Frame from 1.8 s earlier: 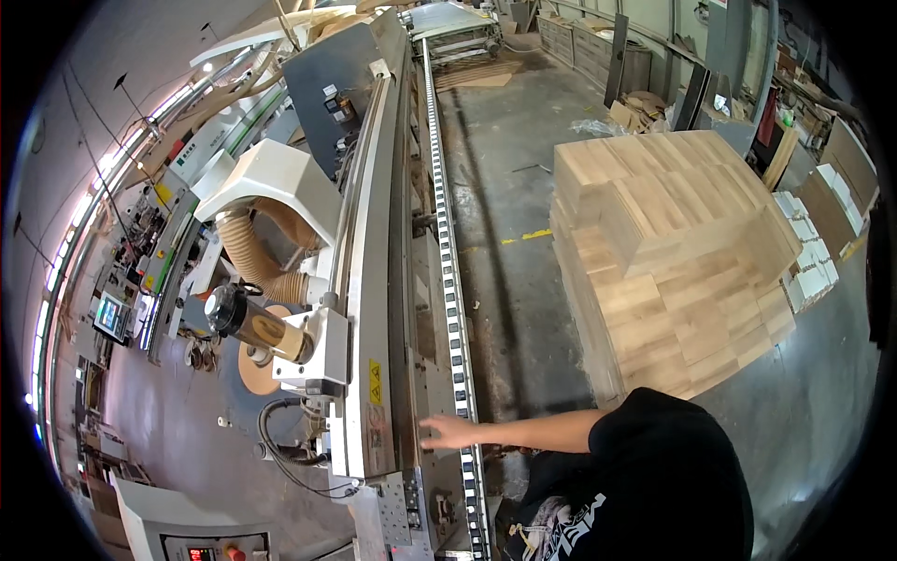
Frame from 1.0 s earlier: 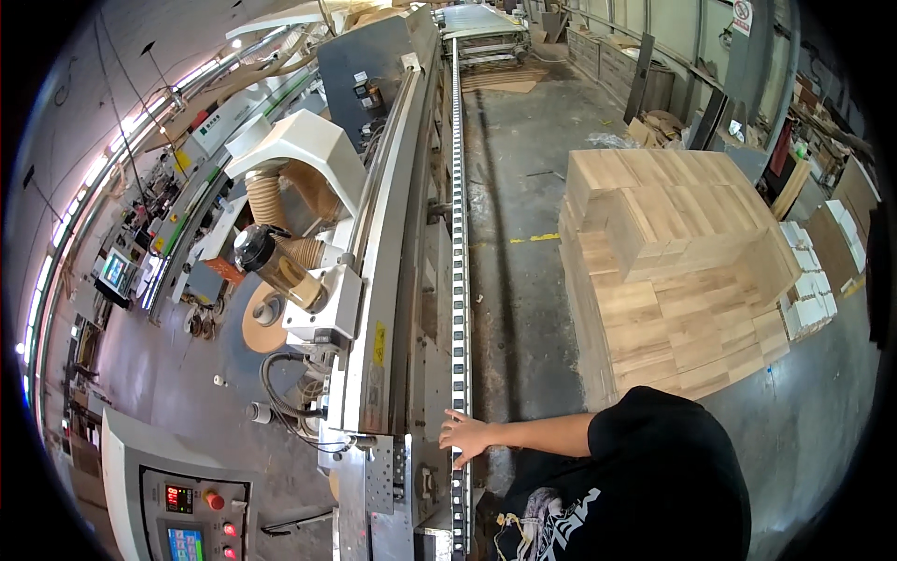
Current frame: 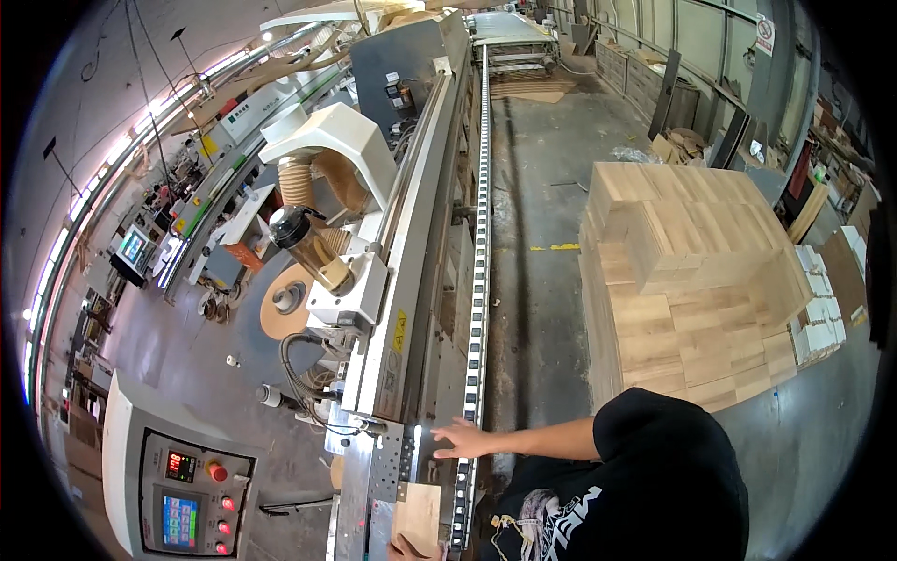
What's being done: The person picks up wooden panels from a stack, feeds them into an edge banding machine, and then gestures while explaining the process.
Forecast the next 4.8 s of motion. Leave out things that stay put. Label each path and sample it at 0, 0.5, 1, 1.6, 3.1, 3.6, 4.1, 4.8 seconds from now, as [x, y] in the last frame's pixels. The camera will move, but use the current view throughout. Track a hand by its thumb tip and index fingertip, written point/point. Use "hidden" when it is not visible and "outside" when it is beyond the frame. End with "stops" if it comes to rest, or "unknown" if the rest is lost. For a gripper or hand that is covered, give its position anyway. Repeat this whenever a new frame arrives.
light wooden panel: [416, 519] [392, 512] [393, 517] [418, 466] hidden hidden hidden hidden
light wooden panel: hidden hidden hidden outside hidden [406, 531] [392, 506] [412, 473]
left hand: [435, 543]/[394, 538] [415, 526]/[386, 517] [417, 538]/[387, 534] [422, 488]/[403, 496] unknown
right hand: [437, 461]/[433, 438] [408, 467]/[406, 473] [414, 467]/[403, 473] [429, 415]/[432, 416] [450, 464]/[446, 438] [433, 447]/[433, 434] [419, 458]/[430, 449] [425, 422]/[425, 425]

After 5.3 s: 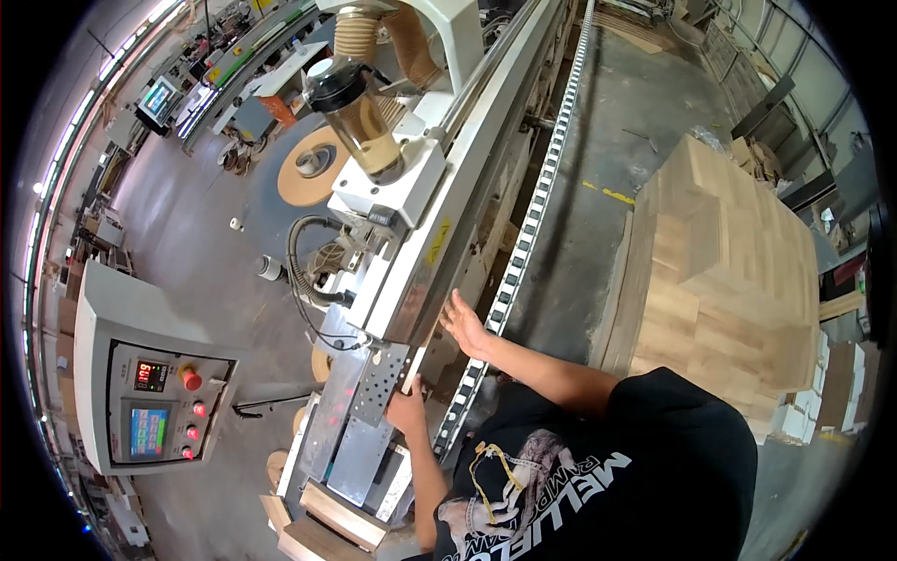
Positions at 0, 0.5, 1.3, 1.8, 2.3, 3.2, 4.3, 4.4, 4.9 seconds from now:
light wooden panel: [341, 518] [341, 518] [335, 512] [325, 508] [380, 460] [371, 427] [414, 375] hidden hidden
left hand: [415, 379]/[391, 387] [385, 465]/[367, 467] [360, 493]/[336, 516] [359, 502]/[329, 514] [413, 464]/[377, 441] [388, 453]/[364, 438] [415, 397]/[396, 400] [388, 445]/[367, 448] [356, 488]/[340, 509]
right hand: [456, 291]/[455, 294] [490, 241]/[484, 246] [462, 406]/[455, 386] [461, 404]/[454, 382] [462, 409]/[455, 384] [417, 386]/[416, 378] [448, 321]/[460, 293] [460, 372]/[454, 336] [471, 388]/[464, 359]

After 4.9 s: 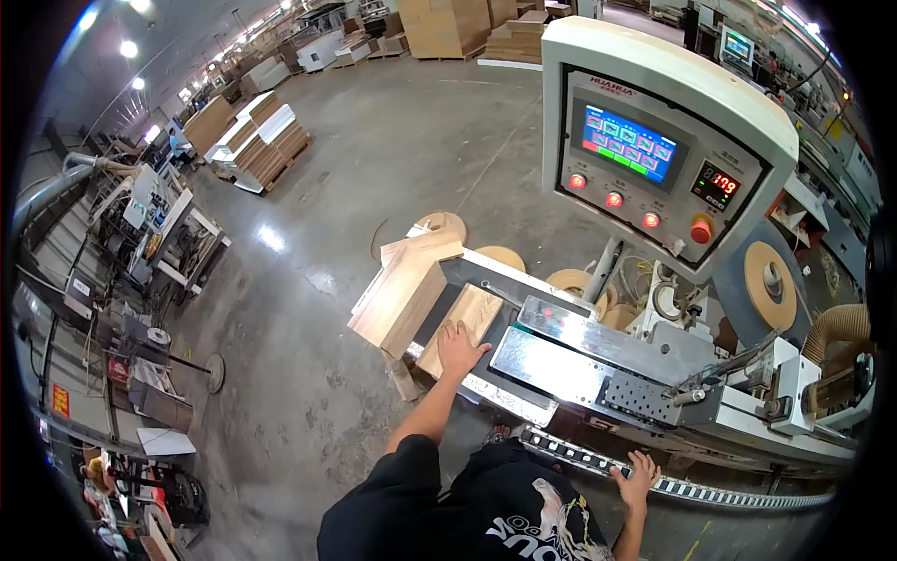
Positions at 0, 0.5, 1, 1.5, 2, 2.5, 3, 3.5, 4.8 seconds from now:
light wooden panel: [464, 325] [464, 322] [502, 338] [586, 395] [596, 396] [611, 403] [645, 417] hidden hidden
light wooden panel: hidden hidden [462, 327] [462, 327] [462, 327] [462, 327] hidden hidden [548, 377]
left hand: [486, 344]/[457, 322] [485, 338]/[453, 313] [505, 370]/[488, 328] [574, 416]/[594, 381] [571, 404]/[587, 378] [572, 396]/[575, 381] [615, 408]/[600, 392] [565, 397]/[559, 361] [516, 401]/[533, 361]
right hand: [610, 469]/[630, 457] [611, 469]/[632, 456] [612, 474]/[632, 459] [611, 459]/[631, 449] [636, 430]/[631, 422] [649, 425]/[638, 419] [688, 430]/[681, 431] [590, 451]/[607, 439] [589, 462]/[610, 449]

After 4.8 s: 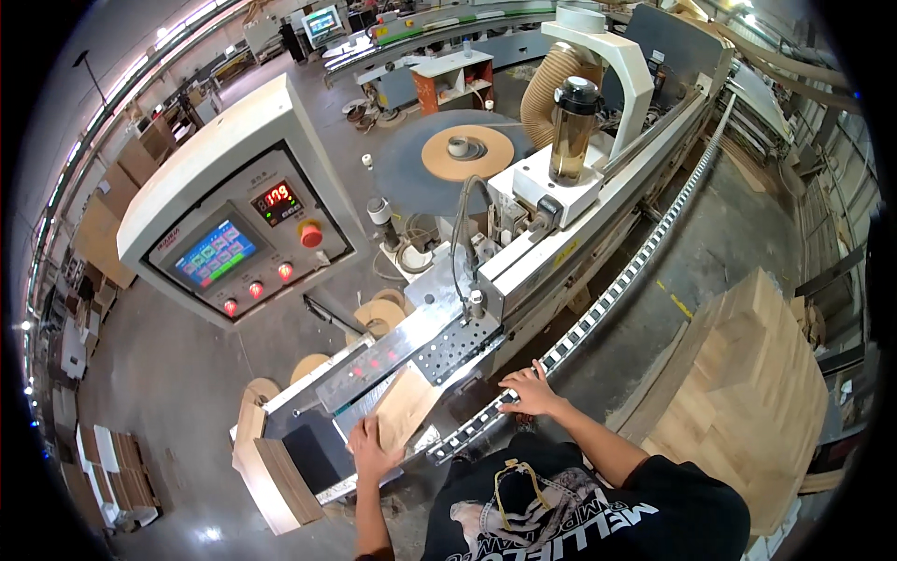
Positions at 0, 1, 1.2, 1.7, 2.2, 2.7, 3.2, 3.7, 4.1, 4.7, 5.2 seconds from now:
light wooden panel: [398, 411] [417, 389] [426, 381] [481, 354] hidden hidden hidden hidden hidden hidden hidden
stack of wooden panels: [278, 485] [278, 485] [278, 485] [278, 485] [278, 485] [278, 485] [269, 477] [288, 477] [292, 472] [314, 460] [315, 462]
left hand: [404, 448]/[374, 418] [409, 421]/[398, 399] [420, 411]/[408, 389] [460, 379]/[443, 376] [448, 410]/[427, 397] [440, 432]/[419, 418] [273, 478]/[255, 482] [267, 480]/[280, 481] [272, 474]/[285, 473] [296, 461]/[309, 459] [320, 445]/[280, 447]
right hand: [499, 410]/[501, 383] [477, 366]/[479, 363] [494, 354]/[485, 353] [538, 308]/[525, 318] [531, 347]/[534, 333] [533, 363]/[535, 353] [425, 443]/[426, 438] [399, 481]/[398, 469] [399, 480]/[400, 466] [415, 483]/[415, 468] [442, 455]/[440, 437]

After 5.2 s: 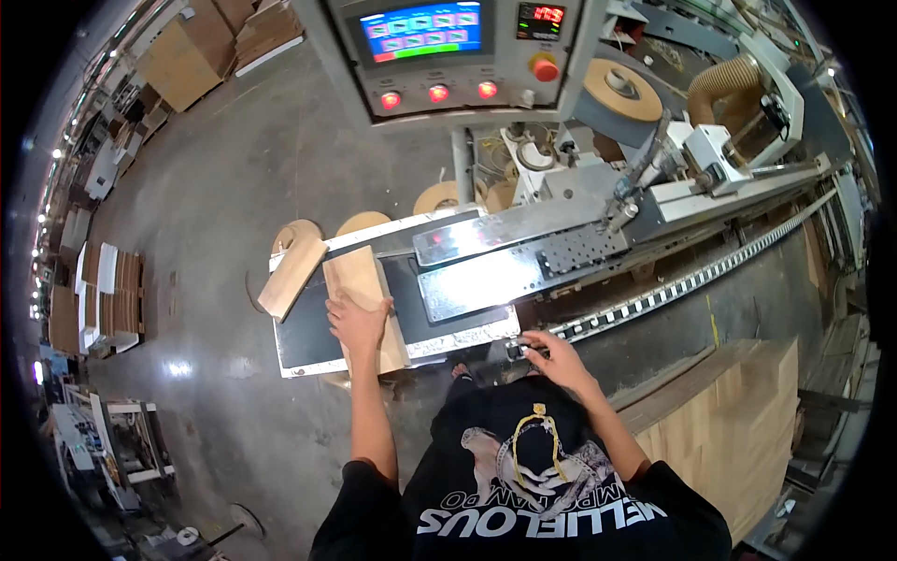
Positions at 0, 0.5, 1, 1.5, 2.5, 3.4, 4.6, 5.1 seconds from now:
light wooden panel: [356, 290] [351, 265] [516, 299] [525, 276] [584, 272] hidden hidden hidden
light wooden panel: hidden hidden [371, 312] [371, 312] [371, 312] [350, 296] [531, 287] [537, 272]
left hand: [388, 302]/[337, 292] [383, 295]/[338, 264] [522, 322]/[529, 277] [496, 308]/[498, 274] [555, 287]/[539, 272] [375, 307]/[328, 316] [522, 311]/[523, 268] [526, 298]/[518, 262]
right hand: [527, 353]/[528, 334] [577, 340]/[578, 326] [597, 306]/[586, 302] [594, 283]/[573, 278] [642, 265]/[628, 263] [598, 317]/[606, 297] [592, 309]/[600, 295] [562, 285]/[569, 274]

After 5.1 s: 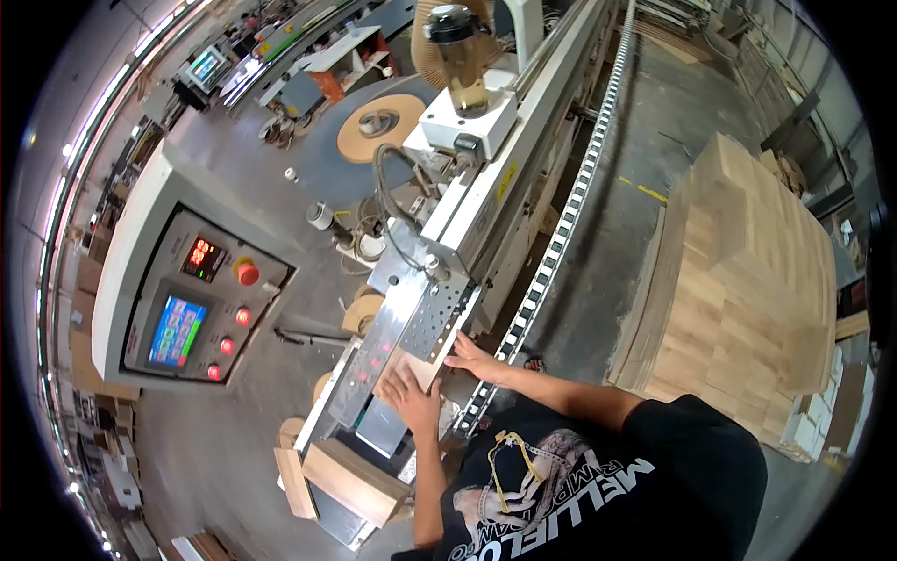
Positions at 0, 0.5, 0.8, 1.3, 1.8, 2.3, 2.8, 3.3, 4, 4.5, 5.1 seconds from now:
light wooden panel: [422, 363] [422, 363] [443, 338] [460, 317] hidden hidden hidden hidden hidden hidden hidden
light wooden panel: [348, 487] [348, 487] [348, 487] [348, 487] [340, 482] [339, 480] [358, 440] [415, 380] [413, 372] [442, 342] [468, 304]
left hand: [439, 381]/[407, 364] [422, 402]/[402, 383] [434, 380]/[415, 368] [448, 356]/[423, 349] [339, 468]/[321, 488] [358, 474]/[328, 498] [390, 457]/[345, 454] [438, 401]/[404, 371] [420, 411]/[401, 393] [437, 378]/[417, 366] [454, 332]/[436, 337]
right hand: [444, 359]/[457, 330] [449, 346]/[463, 327] [463, 318]/[475, 306] [486, 275]/[500, 258] [488, 319]/[491, 312] [489, 317]/[493, 316] [490, 315]/[494, 314] [487, 318]/[491, 316] [454, 329]/[462, 329] [487, 289]/[477, 297] [490, 260]/[507, 249]

